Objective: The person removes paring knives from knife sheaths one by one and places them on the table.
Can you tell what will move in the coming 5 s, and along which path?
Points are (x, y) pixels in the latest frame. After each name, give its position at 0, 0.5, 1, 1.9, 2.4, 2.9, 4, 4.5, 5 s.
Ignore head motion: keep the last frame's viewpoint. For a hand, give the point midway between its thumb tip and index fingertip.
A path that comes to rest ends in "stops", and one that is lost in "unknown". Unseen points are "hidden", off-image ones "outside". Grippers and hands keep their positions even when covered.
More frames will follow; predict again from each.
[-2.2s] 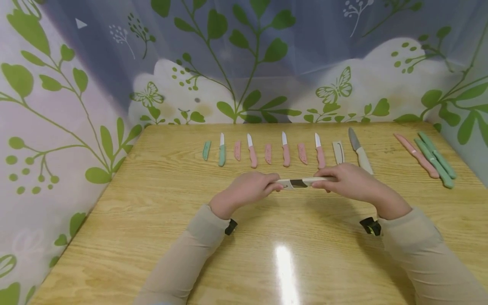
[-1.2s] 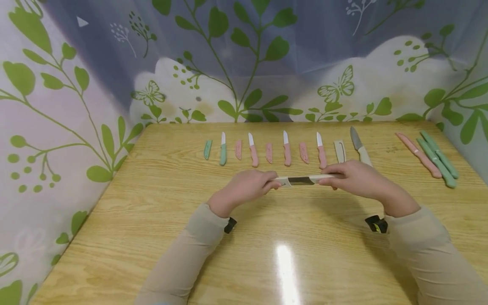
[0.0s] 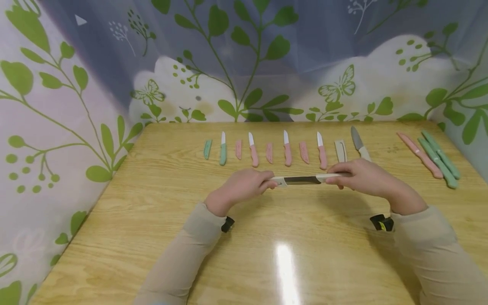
cream-handled knife with gray blade: (319, 179) (321, 178) (322, 177) (319, 170) (292, 165) (250, 183) (245, 186) stops
cream knife sheath: (271, 180) (270, 181) (264, 179) (247, 166) (229, 160) (219, 181) (219, 186) stops
left hand: (269, 185) (268, 185) (264, 183) (249, 168) (234, 163) (223, 173) (222, 177) stops
right hand: (321, 179) (322, 179) (326, 177) (322, 170) (295, 168) (251, 185) (245, 189) (245, 189) (265, 159)

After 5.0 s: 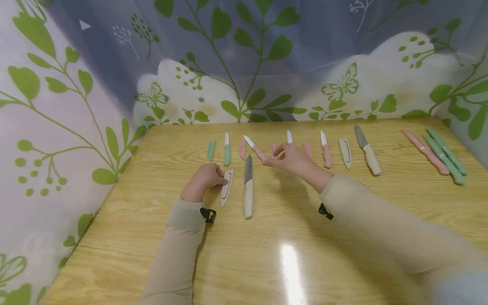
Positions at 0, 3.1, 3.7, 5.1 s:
pink paring knife: (428, 152) hidden (320, 152) (302, 177)
pink knife sheath: (414, 140) hidden (303, 147) (290, 179)
left hand: (226, 180) (234, 156) (275, 153) (289, 183)

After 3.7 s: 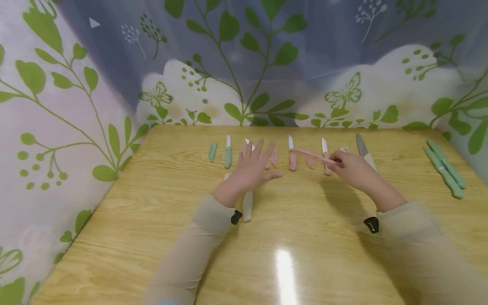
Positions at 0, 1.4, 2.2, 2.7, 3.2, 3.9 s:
pink paring knife: (322, 159) (303, 183) (302, 187) stops
pink knife sheath: (304, 153) (290, 184) (287, 187) stops
left hand: (276, 158) (289, 189) stops
right hand: (323, 164) (301, 184) stops

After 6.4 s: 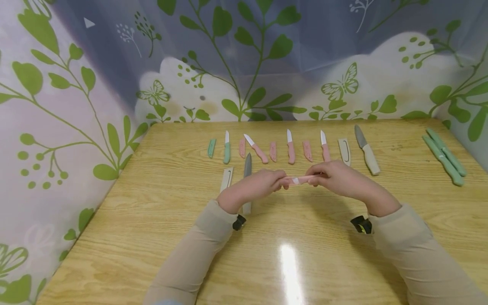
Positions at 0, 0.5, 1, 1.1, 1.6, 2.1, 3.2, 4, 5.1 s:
pink paring knife: (303, 180) (303, 180) (304, 179) (304, 179) (305, 179) (307, 178) (309, 177) (311, 177) (314, 177)
right hand: (303, 179) (304, 179) (305, 179) (305, 179) (306, 179) (307, 178) (310, 177) stops

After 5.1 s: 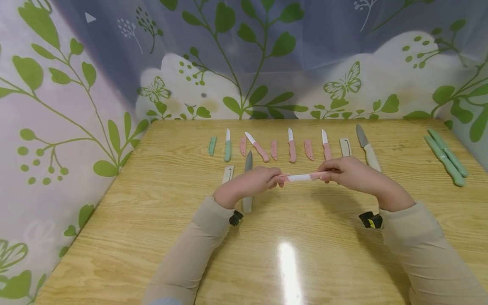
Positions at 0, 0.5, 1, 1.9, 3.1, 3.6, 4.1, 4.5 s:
pink paring knife: (315, 176) (317, 175) (328, 160) (295, 187) (289, 185) (285, 187) stops
pink knife sheath: (281, 179) (279, 178) (272, 171) (271, 182) (271, 187) stops
left hand: (282, 181) (281, 180) (276, 174) (269, 179) (267, 183) stops
right hand: (314, 176) (318, 175) (322, 162) (289, 184) (286, 187) (296, 170) (375, 135) (413, 138)

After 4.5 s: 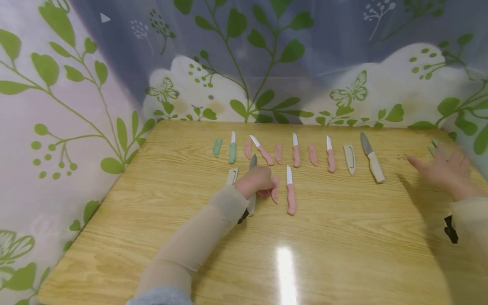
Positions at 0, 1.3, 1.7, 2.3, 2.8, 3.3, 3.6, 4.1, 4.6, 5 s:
green knife with green sheath: (433, 152) hidden hidden (420, 149) (342, 157) (318, 178) (320, 180) stops
left hand: (270, 186) (271, 186) (271, 187) (278, 165) (296, 164) (312, 177) (313, 186) (313, 189) (308, 191) (308, 192)

